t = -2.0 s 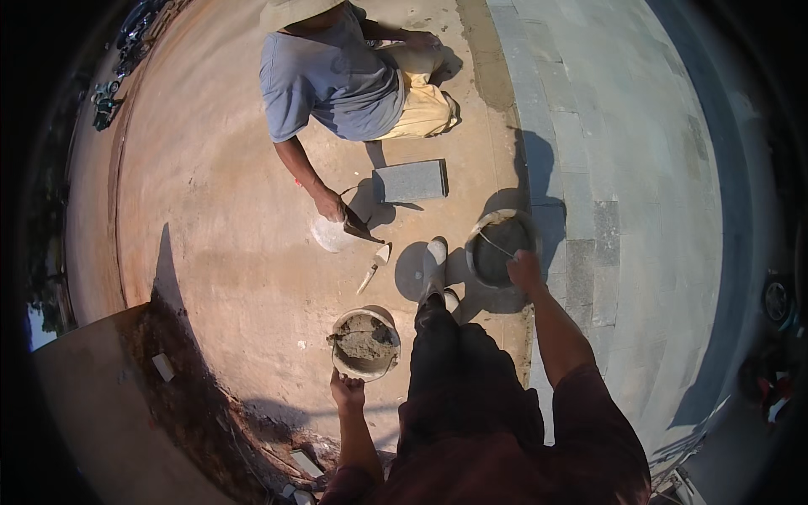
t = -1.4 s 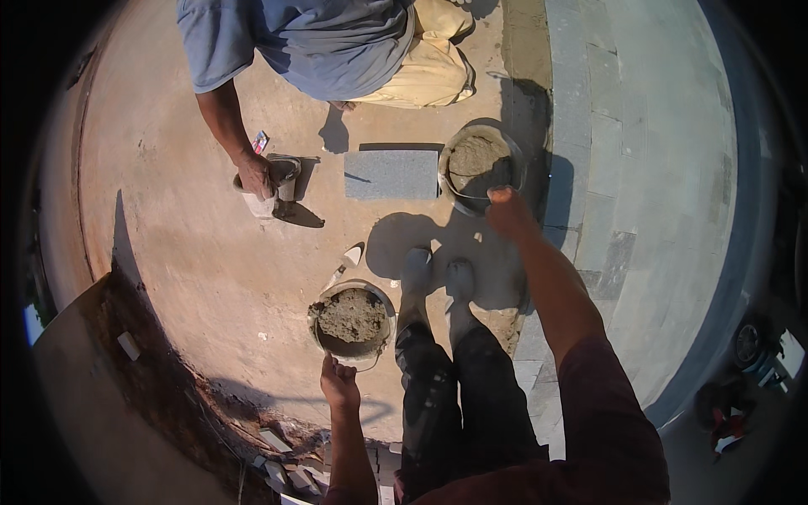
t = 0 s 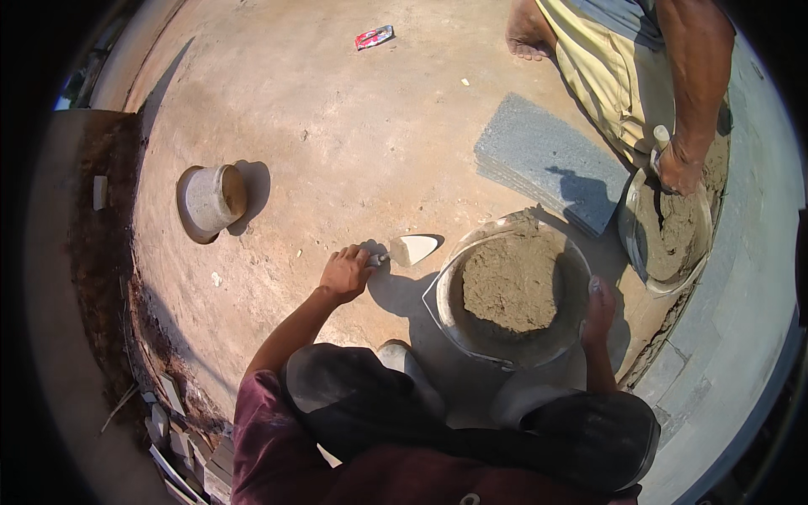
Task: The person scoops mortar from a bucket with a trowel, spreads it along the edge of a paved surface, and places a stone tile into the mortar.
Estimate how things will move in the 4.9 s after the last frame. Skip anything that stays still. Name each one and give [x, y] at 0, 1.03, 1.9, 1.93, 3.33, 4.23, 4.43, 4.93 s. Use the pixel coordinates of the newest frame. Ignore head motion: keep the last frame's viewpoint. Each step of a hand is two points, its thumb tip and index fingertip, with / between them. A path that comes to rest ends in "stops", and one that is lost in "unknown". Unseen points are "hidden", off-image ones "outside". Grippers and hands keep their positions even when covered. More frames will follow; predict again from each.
white bucket of mortar: [513, 293] [513, 293] [523, 278] [523, 277] [526, 276] [515, 271] stops
pointed trowel with white handle: [396, 254] [604, 250] [609, 314] [607, 310] [532, 310] [645, 362] [666, 347] [672, 332]
left hand: [373, 272]/[367, 253] [480, 226]/[461, 211] [504, 238]/[479, 252] [505, 236]/[480, 251] [521, 231]/[495, 242] [499, 212]/[476, 226] stops
right hand: [594, 282]/[585, 286] [578, 313]/[595, 284] [603, 356]/[616, 341] [601, 351]/[614, 335] [533, 337]/[537, 329] [621, 385]/[617, 384] [638, 365]/[641, 364] [644, 357]/[662, 351]

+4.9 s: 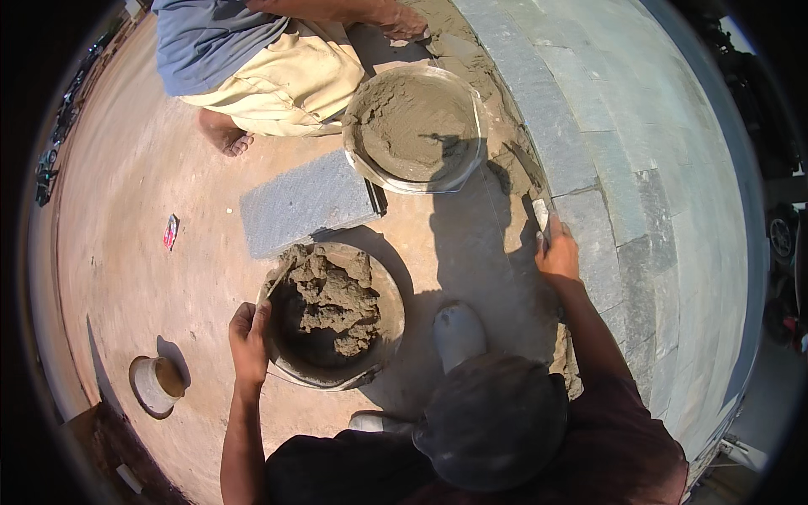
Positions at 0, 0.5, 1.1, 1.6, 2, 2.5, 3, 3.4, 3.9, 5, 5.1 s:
pointed trowel with white handle: [535, 192] [439, 252] [385, 267] [352, 340] [369, 328] [517, 259] [534, 189] [535, 189] [517, 215] [539, 213] [545, 217]
right hand: [544, 236]/[556, 211] [492, 283]/[482, 255] [428, 292]/[421, 270] [383, 347]/[384, 337] [408, 340]/[411, 328] [537, 295]/[534, 280] [541, 244]/[554, 209] [536, 245]/[546, 209] [533, 264]/[541, 230] [555, 240]/[552, 247] [563, 254]/[561, 257]

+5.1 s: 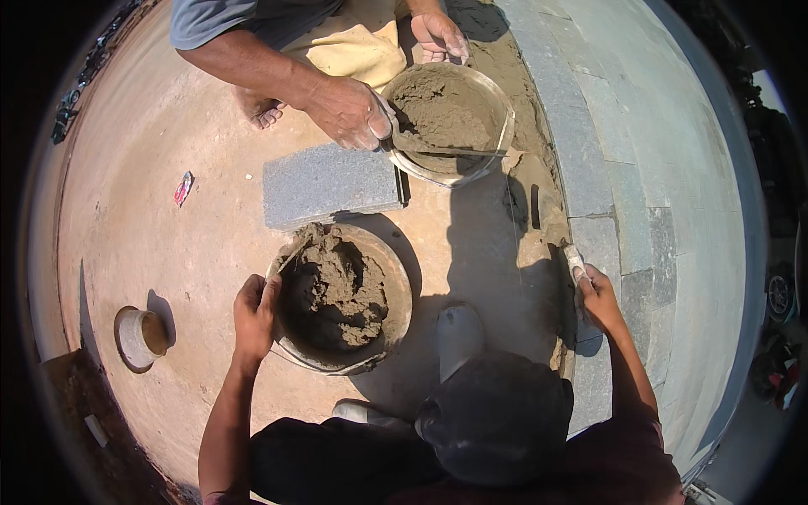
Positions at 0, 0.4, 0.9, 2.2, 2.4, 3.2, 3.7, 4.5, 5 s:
pointed trowel with white handle: [562, 239] [421, 250] [366, 294] [430, 295] [508, 263] [546, 216] [554, 204] [565, 231] [540, 180]
left hand: [278, 274]/[274, 294] [296, 269]/[287, 288] [287, 267]/[279, 287] [274, 270]/[266, 292] [272, 272]/[264, 293] [276, 270]/[269, 292] [276, 267]/[267, 291] [287, 266]/[278, 287] [278, 270]/[271, 293]
right hand: [573, 276]/[570, 279] [478, 283]/[467, 253] [403, 304]/[395, 281] [461, 331]/[459, 313] [518, 307]/[516, 290] [558, 274]/[569, 238] [564, 239]/[561, 240] [578, 257]/[579, 256] [555, 208]/[558, 214]

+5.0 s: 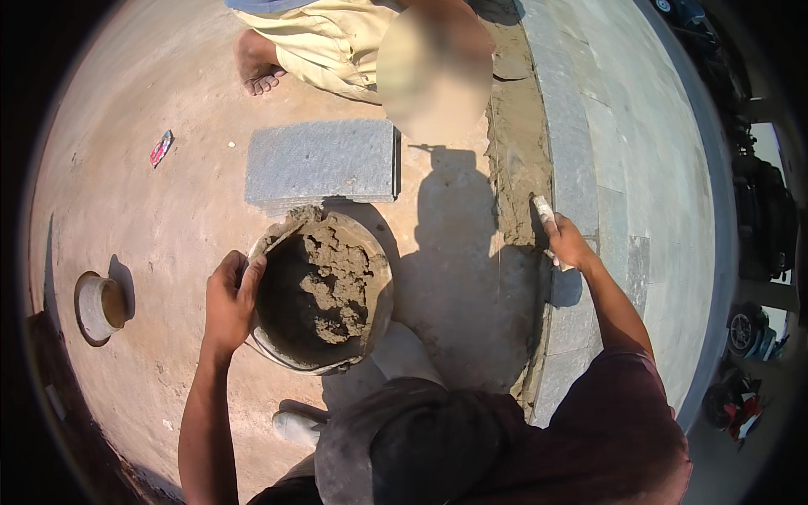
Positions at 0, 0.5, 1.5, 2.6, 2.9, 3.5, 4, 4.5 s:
white bucket of mortar: [318, 292] [321, 287] [322, 290] [324, 283] [319, 290] [297, 286] stops
pointed trowel with white handle: [535, 193] [554, 194] [533, 270] [532, 310] [395, 263] [319, 333] [344, 309] [501, 305]
left hand: [258, 259]/[247, 284] [260, 251]/[249, 272] [269, 246]/[255, 267] [277, 228]/[261, 249] [291, 239]/[272, 256] [249, 244]/[236, 264] [243, 235]/[231, 258] [240, 233]/[228, 253]
right hand: [547, 223]/[547, 229] [563, 227]/[562, 237] [541, 301]/[546, 303] [528, 351]/[542, 337] [450, 307]/[452, 280] [358, 359]/[363, 346] [379, 344]/[388, 334] [499, 346]/[504, 338]

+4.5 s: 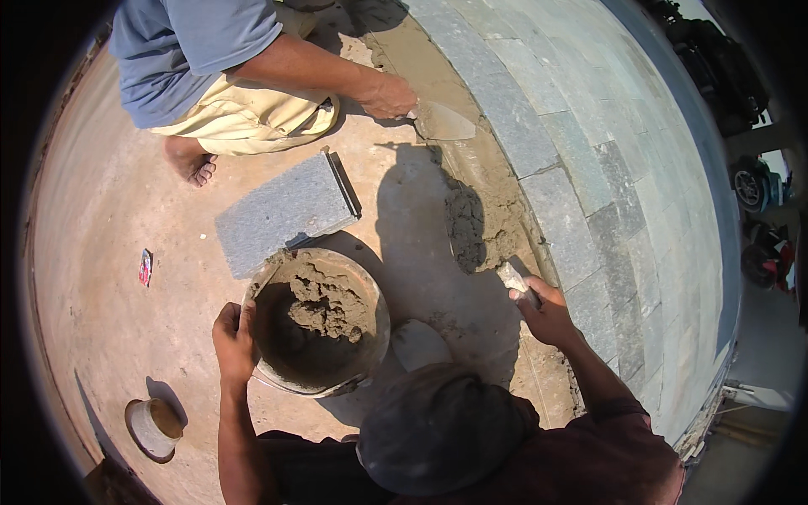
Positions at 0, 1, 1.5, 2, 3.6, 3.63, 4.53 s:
pointed trowel with white handle: [497, 260] [526, 218] [541, 208] [523, 247] [524, 231] [525, 235] [529, 220]
left hand: [249, 303]/[247, 325] [253, 299]/[250, 322] [253, 300]/[252, 321] [254, 297]/[251, 319] [256, 299]/[254, 319] [254, 300]/[252, 320] [254, 287]/[248, 310]
right hand: [512, 296]/[515, 288] [548, 260]/[555, 238] [558, 253]/[560, 241] [538, 276]/[542, 277] [545, 251]/[550, 256] [549, 260]/[554, 264] [550, 247]/[554, 252]

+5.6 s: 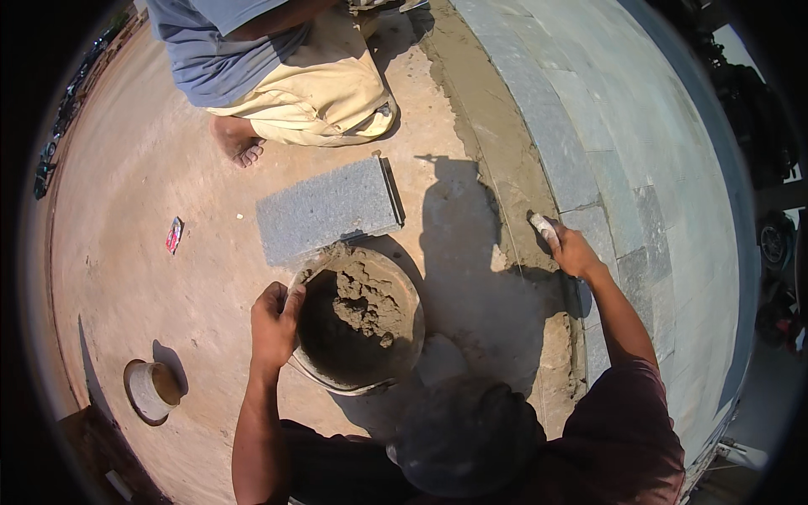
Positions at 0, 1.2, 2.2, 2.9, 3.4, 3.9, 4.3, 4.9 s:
pointed trowel with white handle: [526, 215] [564, 235] [562, 270] [516, 310] [374, 317] [383, 326] [373, 353] [417, 331]
left hand: [298, 288]/[291, 310] [311, 274]/[297, 297] [306, 268]/[292, 292] [303, 275]/[298, 292] [325, 281]/[311, 292] [317, 282]/[304, 297] [315, 279]/[302, 295] [319, 264]/[306, 288]
right hand: [549, 236]/[554, 237] [576, 262]/[580, 274] [575, 301]/[579, 305] [535, 353]/[541, 334] [427, 317]/[398, 304] [413, 345]/[417, 330] [403, 369]/[409, 362] [449, 361]/[450, 354]

